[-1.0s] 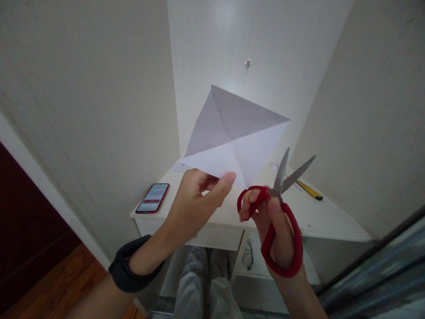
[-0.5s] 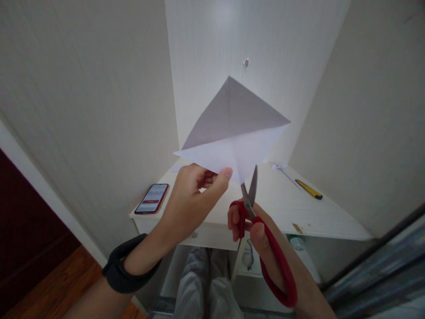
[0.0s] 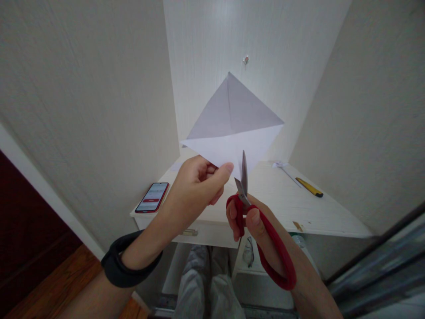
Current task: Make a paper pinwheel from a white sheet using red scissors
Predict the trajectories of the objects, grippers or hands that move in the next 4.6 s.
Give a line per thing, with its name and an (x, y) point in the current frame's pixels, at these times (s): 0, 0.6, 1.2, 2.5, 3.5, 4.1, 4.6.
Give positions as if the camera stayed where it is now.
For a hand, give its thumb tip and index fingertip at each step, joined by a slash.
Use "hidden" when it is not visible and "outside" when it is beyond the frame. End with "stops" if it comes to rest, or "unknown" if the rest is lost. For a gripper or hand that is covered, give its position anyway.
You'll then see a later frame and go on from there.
right hand: (240, 209)/(238, 227) (235, 209)/(239, 225) (234, 209)/(236, 225) (239, 203)/(235, 223) (248, 209)/(235, 224) (246, 202)/(236, 221) (247, 200)/(236, 223)

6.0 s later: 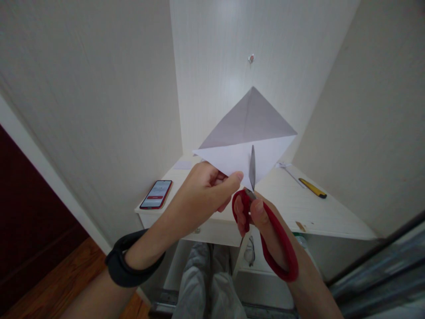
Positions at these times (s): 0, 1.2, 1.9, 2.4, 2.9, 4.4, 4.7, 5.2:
creased white paper square: (245, 143) (241, 143) (245, 148) (243, 148) (244, 149) (245, 157) stops
left hand: (241, 175)/(226, 199) (239, 168)/(226, 185) (238, 173)/(225, 189) (239, 171)/(225, 188) (239, 172)/(224, 190) (235, 172)/(225, 196) (237, 173)/(226, 197) (237, 173)/(225, 200)
right hand: (254, 196)/(237, 214) (253, 201)/(245, 221) (253, 202)/(245, 221) (251, 205)/(245, 223) (249, 203)/(242, 222) (246, 202)/(231, 219) (253, 204)/(224, 216) (250, 203)/(224, 216)

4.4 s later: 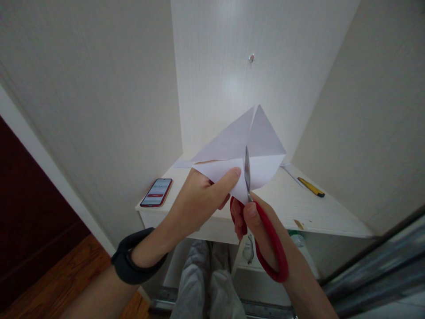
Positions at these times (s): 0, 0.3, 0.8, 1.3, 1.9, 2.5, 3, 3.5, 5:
red-handled scissors: (249, 197) (249, 197) (250, 197) (250, 197) (250, 198) (252, 195) (251, 195) (252, 195) (299, 182)
right hand: (245, 199)/(230, 216) (251, 201)/(224, 213) (248, 199)/(223, 213) (246, 201)/(223, 216) (244, 200)/(223, 216) (251, 194)/(221, 211) (250, 196)/(220, 213) (257, 198)/(223, 216) (262, 182)/(259, 195)

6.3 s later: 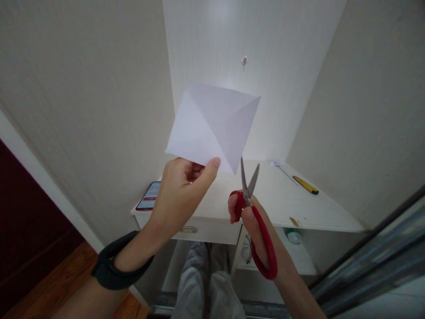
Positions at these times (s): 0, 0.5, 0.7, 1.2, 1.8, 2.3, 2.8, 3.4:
creased white paper square: (214, 131) (222, 141) (221, 142) (221, 143) (215, 151) (222, 141) stops
red-handled scissors: (247, 198) (234, 198) (234, 198) (234, 198) (236, 197) (234, 198) (234, 198) (238, 197)
left hand: (217, 162)/(204, 190) (222, 170)/(205, 191) (222, 171)/(205, 191) (222, 170)/(205, 191) (220, 171)/(203, 193) (221, 170)/(204, 192) (220, 172)/(202, 190) (224, 172)/(213, 196)
right hand: (241, 202)/(233, 212) (230, 207)/(230, 222) (231, 205)/(230, 223) (232, 206)/(231, 224) (234, 202)/(232, 222) (232, 205)/(231, 224) (234, 206)/(231, 224) (235, 203)/(230, 219)

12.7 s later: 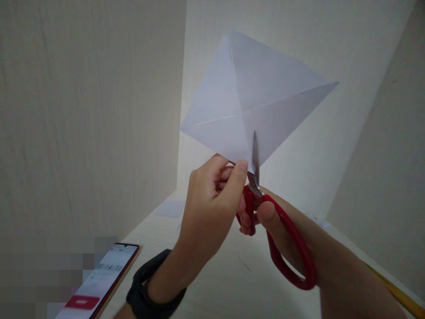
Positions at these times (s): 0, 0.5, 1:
right hand: (257, 198)/(240, 222) (245, 200)/(238, 221) (263, 197)/(228, 214)

